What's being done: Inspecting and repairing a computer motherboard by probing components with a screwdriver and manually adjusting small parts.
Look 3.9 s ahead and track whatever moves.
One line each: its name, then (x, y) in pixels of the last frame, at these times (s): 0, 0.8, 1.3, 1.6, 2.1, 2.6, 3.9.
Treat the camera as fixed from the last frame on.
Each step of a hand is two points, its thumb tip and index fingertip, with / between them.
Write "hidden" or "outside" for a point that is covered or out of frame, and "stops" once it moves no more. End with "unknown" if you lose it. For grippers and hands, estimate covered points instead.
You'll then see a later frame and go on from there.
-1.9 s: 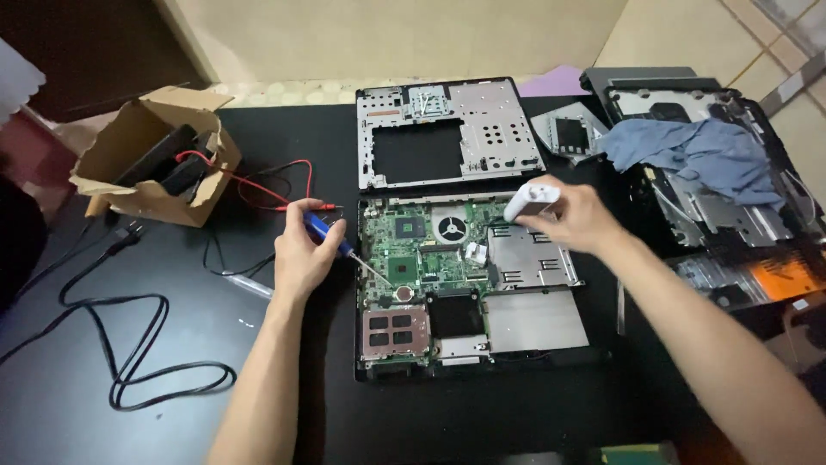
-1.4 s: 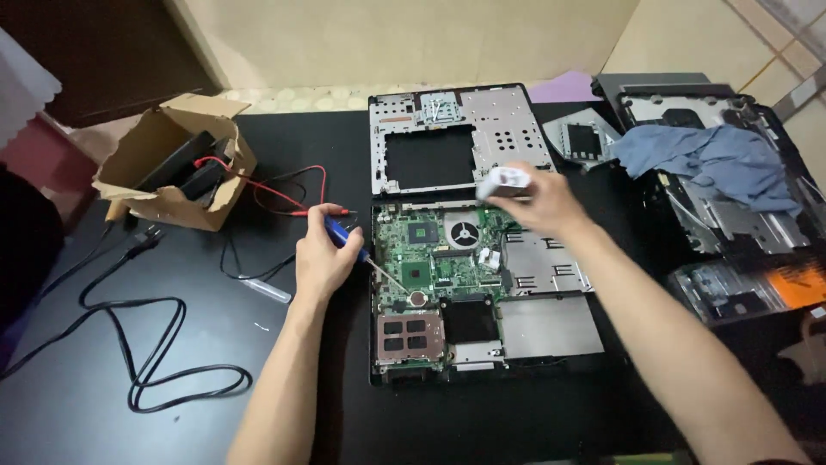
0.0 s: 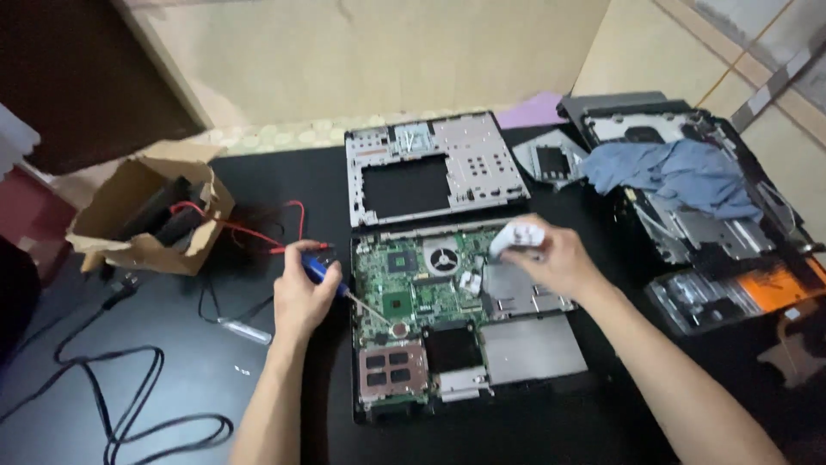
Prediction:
white rectangular handheld light: (516, 238) (545, 243) (584, 221) (593, 211) stops
thin metal tweezers: (613, 325) (613, 325) (613, 325) (613, 325) (556, 285) (434, 286) (448, 297)
right hand: (499, 269)/(505, 245) (535, 267)/(548, 242) (593, 227)/(617, 196) (594, 307)/(638, 323) (552, 301)/(557, 292) (449, 287)/(435, 284) (452, 296)/(455, 298)

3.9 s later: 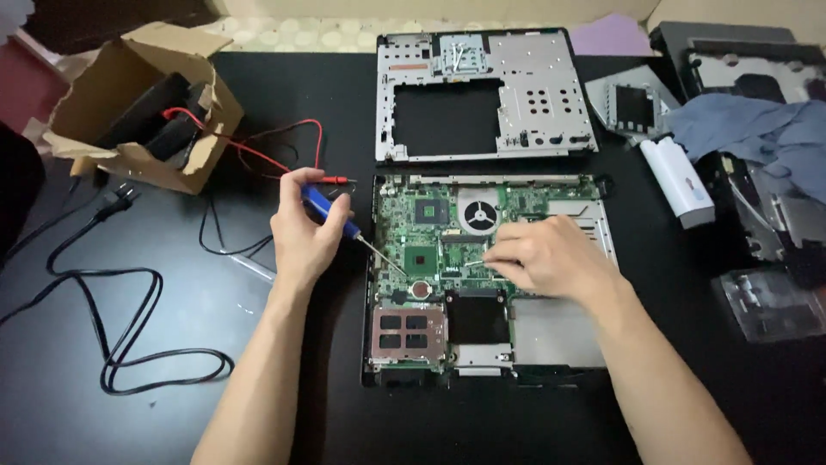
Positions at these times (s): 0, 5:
thin metal tweezers: (483, 262) (518, 259)

